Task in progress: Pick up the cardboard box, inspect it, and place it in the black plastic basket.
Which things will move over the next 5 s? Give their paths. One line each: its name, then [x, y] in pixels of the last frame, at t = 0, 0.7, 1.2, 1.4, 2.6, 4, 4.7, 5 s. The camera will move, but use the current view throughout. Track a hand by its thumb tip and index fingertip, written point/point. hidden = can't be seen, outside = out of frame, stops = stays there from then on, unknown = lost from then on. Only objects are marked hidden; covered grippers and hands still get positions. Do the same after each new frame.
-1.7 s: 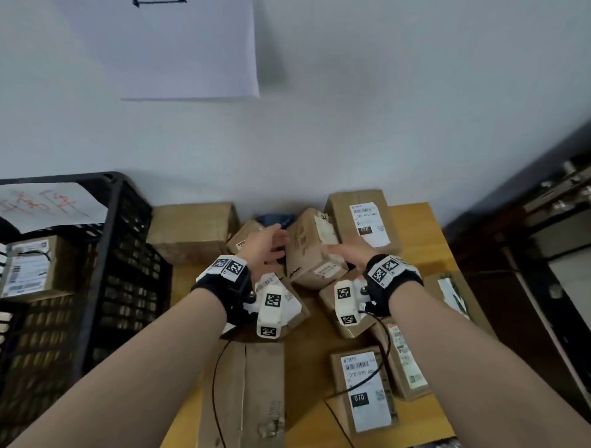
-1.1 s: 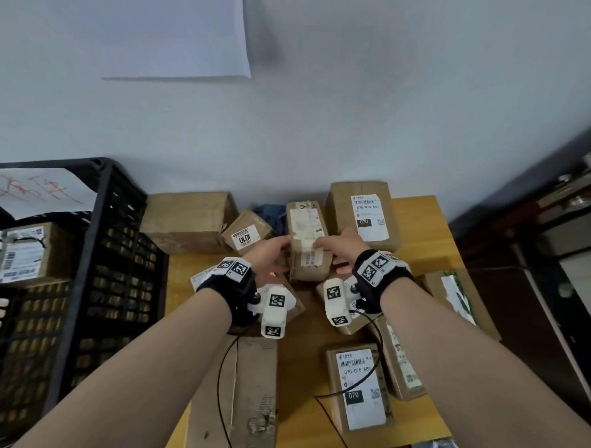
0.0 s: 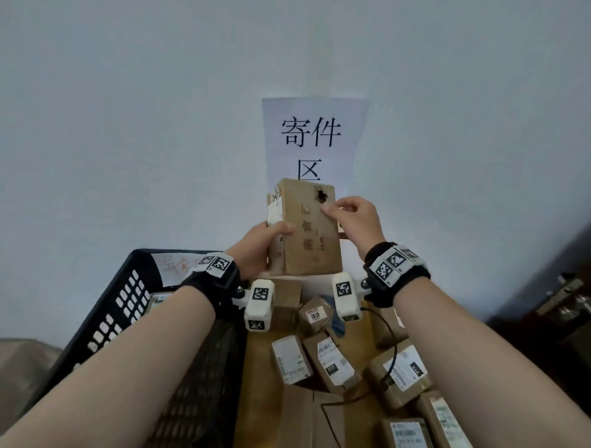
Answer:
small printed cardboard box with a torn hole: [305, 227] [285, 175] [283, 163] [288, 166] [271, 158] [290, 136] [291, 132] [286, 128]
left hand: [293, 232]/[296, 232] [273, 171]/[270, 171] [266, 161]/[271, 161] [266, 163]/[275, 163] [275, 154]/[254, 125] [253, 134]/[262, 102] [283, 112]/[268, 106] [283, 126]/[264, 111]
right hand: [322, 205]/[331, 206] [311, 142]/[305, 135] [322, 129]/[321, 134] [336, 127]/[307, 150] [308, 128]/[300, 121] [319, 114]/[327, 97] [316, 118]/[333, 93] [317, 105]/[318, 99]

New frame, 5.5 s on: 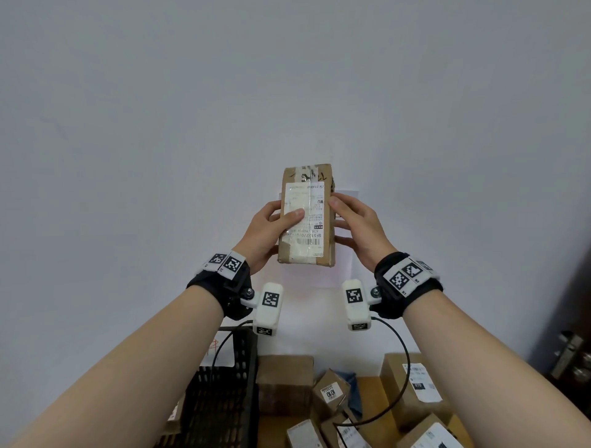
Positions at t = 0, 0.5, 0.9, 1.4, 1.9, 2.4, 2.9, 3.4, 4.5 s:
small printed cardboard box with a torn hole: [307, 215] [311, 216] [307, 230] [309, 222] [307, 222] [309, 226] [309, 221] [313, 225] [314, 232]
left hand: [301, 212]/[294, 205] [283, 213]/[286, 201] [277, 212]/[285, 208] [282, 207]/[282, 217] [280, 213]/[282, 206] [280, 210]/[276, 221] [282, 231]/[280, 206] [283, 228]/[284, 213] [274, 206]/[282, 228]
right hand: [331, 199]/[328, 194] [332, 213]/[344, 191] [343, 202]/[339, 204] [337, 213]/[333, 202] [333, 217]/[333, 202] [337, 213]/[339, 218] [337, 231]/[337, 210] [340, 232]/[337, 224] [346, 210]/[338, 222]

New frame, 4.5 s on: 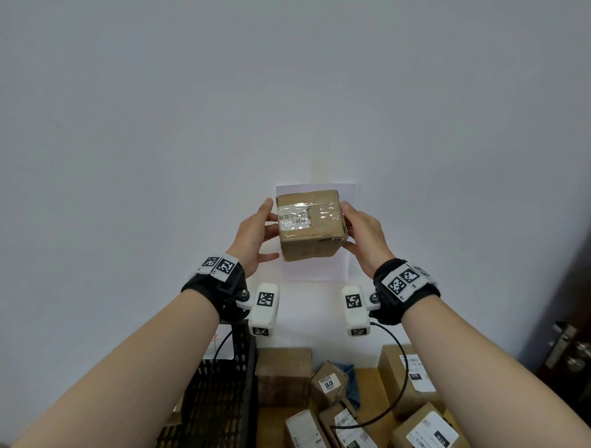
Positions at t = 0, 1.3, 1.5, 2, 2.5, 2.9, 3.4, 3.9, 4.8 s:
small printed cardboard box with a torn hole: [311, 224] [302, 228] [299, 227] [314, 229] [319, 241] [310, 235] [302, 232] [306, 237] [304, 248]
left hand: [271, 199]/[279, 221] [296, 220]/[266, 214] [297, 219]/[264, 218] [305, 237]/[293, 218] [289, 212]/[301, 234] [290, 223]/[290, 221] [283, 243]/[277, 218] [289, 239]/[286, 226] [295, 240]/[280, 236]
right hand: [343, 203]/[335, 215] [320, 226]/[315, 216] [319, 220]/[313, 214] [340, 205]/[324, 213] [340, 209]/[333, 221] [328, 226]/[324, 213] [323, 234]/[330, 215] [326, 243]/[325, 226] [319, 239]/[323, 229]

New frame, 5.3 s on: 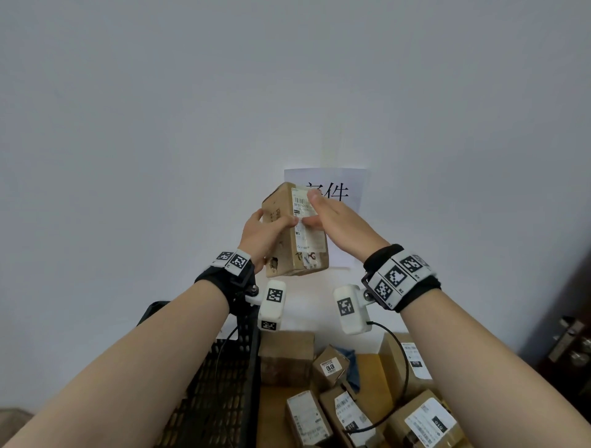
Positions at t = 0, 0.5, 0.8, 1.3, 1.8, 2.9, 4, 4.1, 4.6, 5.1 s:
small printed cardboard box with a torn hole: [295, 229] [297, 235] [306, 227] [310, 231] [309, 227] [301, 227] [314, 225] [309, 230] [303, 227] [300, 226]
left hand: [295, 218]/[275, 210] [303, 223]/[290, 223] [283, 208]/[281, 214] [300, 226]/[273, 212] [300, 217]/[282, 218] [291, 220]/[285, 225] [302, 208]/[291, 221] [297, 210]/[290, 222] [279, 212]/[285, 220] [300, 213]/[295, 227]
right hand: [311, 188]/[297, 202] [299, 194]/[295, 202] [334, 189]/[322, 195] [327, 183]/[323, 212] [311, 195]/[305, 193] [309, 246]/[309, 214] [331, 213]/[340, 206] [333, 215]/[342, 203] [328, 197]/[323, 226] [305, 204]/[311, 240]

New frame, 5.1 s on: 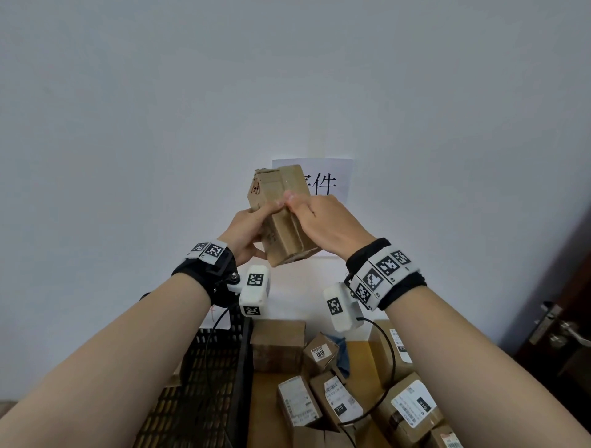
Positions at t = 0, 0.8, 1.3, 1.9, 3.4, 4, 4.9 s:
small printed cardboard box with a torn hole: [284, 214] [295, 206] [308, 199] [300, 198] [308, 213] [309, 213] [298, 222]
left hand: [285, 201]/[282, 216] [276, 199]/[269, 200] [294, 201]/[273, 195] [297, 200]/[290, 202] [283, 186]/[293, 199] [286, 186]/[279, 210] [285, 198]/[288, 213]
right hand: [288, 191]/[295, 227] [311, 210]/[313, 191] [336, 193]/[330, 178] [307, 191]/[308, 198] [330, 177]/[321, 192] [317, 196]/[327, 184] [301, 215]/[317, 184]

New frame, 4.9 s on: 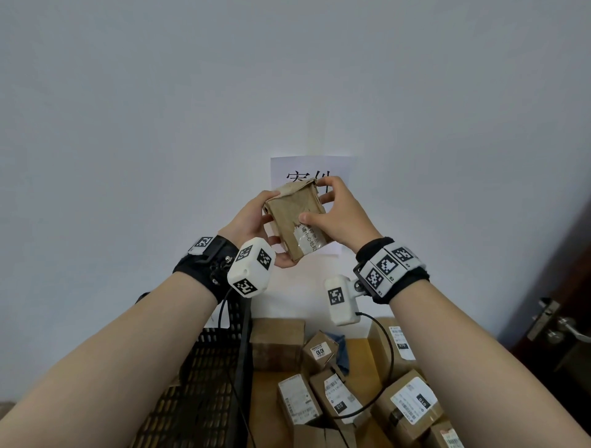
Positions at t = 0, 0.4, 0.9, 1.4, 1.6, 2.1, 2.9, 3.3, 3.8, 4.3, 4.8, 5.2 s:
small printed cardboard box with a torn hole: [297, 220] [288, 217] [304, 220] [308, 217] [306, 220] [309, 230] [305, 229] [294, 232] [295, 215] [307, 218] [307, 224] [281, 237]
left hand: [285, 196]/[288, 211] [287, 213]/[281, 217] [297, 217]/[295, 222] [299, 220]/[301, 220] [299, 225]/[296, 218] [280, 197]/[298, 206] [294, 190]/[299, 208] [284, 185]/[298, 202] [300, 210]/[269, 205] [308, 221]/[294, 209] [305, 230]/[286, 211] [270, 224]/[269, 227]
right hand: [301, 213]/[316, 182] [300, 212]/[312, 196] [305, 221]/[320, 203] [305, 216]/[333, 187] [303, 222]/[323, 194] [315, 194]/[330, 194] [302, 227]/[314, 198] [290, 234]/[311, 208] [304, 218]/[310, 207] [311, 212]/[325, 204] [312, 221]/[326, 211] [287, 226]/[296, 229]

